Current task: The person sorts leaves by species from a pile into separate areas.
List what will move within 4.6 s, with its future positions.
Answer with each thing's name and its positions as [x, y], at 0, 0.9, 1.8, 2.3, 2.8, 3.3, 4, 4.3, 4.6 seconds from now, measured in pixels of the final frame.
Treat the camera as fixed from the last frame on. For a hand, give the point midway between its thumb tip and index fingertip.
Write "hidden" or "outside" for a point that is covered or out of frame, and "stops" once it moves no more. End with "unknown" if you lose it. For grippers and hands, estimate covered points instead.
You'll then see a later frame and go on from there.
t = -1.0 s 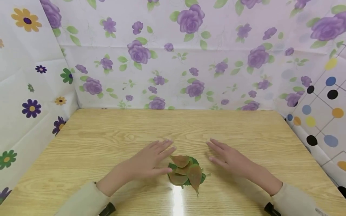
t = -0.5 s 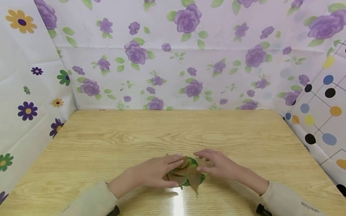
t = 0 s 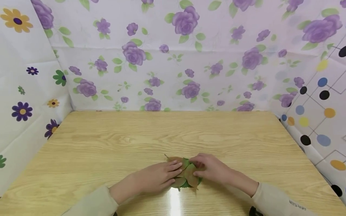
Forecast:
orange-brown leaf: [192, 176] [190, 170] [202, 141] [216, 130] [227, 127] [238, 128] [239, 132] stops
left hand: [176, 174] [176, 174] [176, 173] [176, 173] [176, 173] [176, 173] [176, 173] [177, 172] [179, 166]
right hand: [188, 167] [190, 161] [204, 134] [217, 124] [227, 121] [239, 122] [237, 127] stops

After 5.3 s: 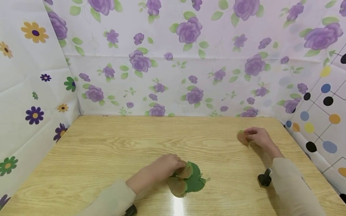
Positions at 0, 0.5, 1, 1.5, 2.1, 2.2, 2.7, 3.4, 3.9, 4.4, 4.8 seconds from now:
orange-brown leaf: [179, 162] [178, 162] [177, 161] [174, 154] [189, 142] [193, 140] [208, 132] [224, 137] [229, 136] stops
left hand: [178, 167] [178, 164] [176, 160] [172, 149] [185, 139] [188, 137] [203, 130] [217, 134] [222, 135] [222, 134] [220, 132]

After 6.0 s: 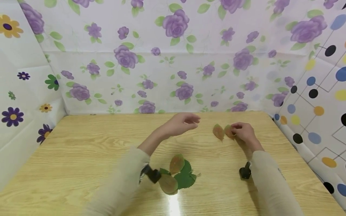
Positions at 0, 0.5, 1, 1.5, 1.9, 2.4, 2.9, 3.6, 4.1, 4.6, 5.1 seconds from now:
orange-brown leaf: [177, 164] [177, 164] [177, 164] [177, 164] [177, 164] [177, 164] [177, 164] [174, 165] [174, 165] [174, 163] [178, 152]
left hand: [196, 122] [176, 159] [166, 186] [166, 190] stops
right hand: [228, 127] [228, 127] [228, 127] [228, 128] [228, 126] [219, 118] [186, 142] [177, 157] [178, 159] [179, 155] [181, 144]

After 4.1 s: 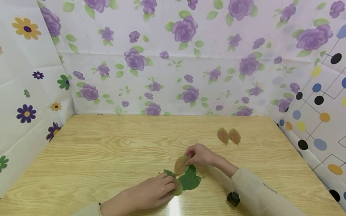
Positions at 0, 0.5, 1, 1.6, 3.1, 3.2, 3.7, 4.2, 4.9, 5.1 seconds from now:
orange-brown leaf: [181, 165] [182, 163] [186, 152] [203, 130] [211, 135] stops
orange-brown leaf: [177, 187] [177, 187] [177, 187] [177, 188] [176, 188] [176, 188] [177, 185] [175, 177] [179, 144] [186, 136]
left hand: [171, 192] [171, 192] [171, 191] [170, 191] [170, 188] [170, 187] [175, 180] [174, 175] [176, 138] [182, 133]
right hand: [184, 160] [184, 156] [187, 146] [200, 125] [210, 130] stops

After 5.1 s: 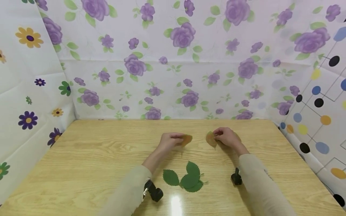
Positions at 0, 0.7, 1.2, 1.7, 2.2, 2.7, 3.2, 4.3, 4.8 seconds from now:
orange-brown leaf: [186, 140] [197, 136] [200, 137] [201, 137] [201, 137] [200, 137] hidden [200, 137] [200, 137]
left hand: [182, 136] [190, 133] [193, 136] stops
right hand: [211, 135] [211, 134] [211, 135] [212, 134] [211, 134] [211, 132] [203, 139] [194, 180] [194, 181]

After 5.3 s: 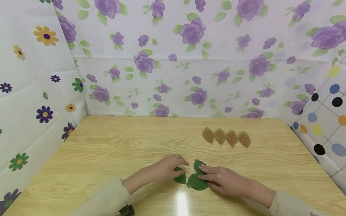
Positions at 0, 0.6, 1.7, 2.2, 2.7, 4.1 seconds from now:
green serrated leaf: [180, 176] [178, 175] [173, 170] [160, 150] [134, 141] [131, 142]
left hand: [183, 167] [176, 172] [172, 163] [156, 145] [131, 138] [128, 140]
right hand: [200, 179] [200, 179] [200, 178] [200, 179] [199, 180] [197, 172]

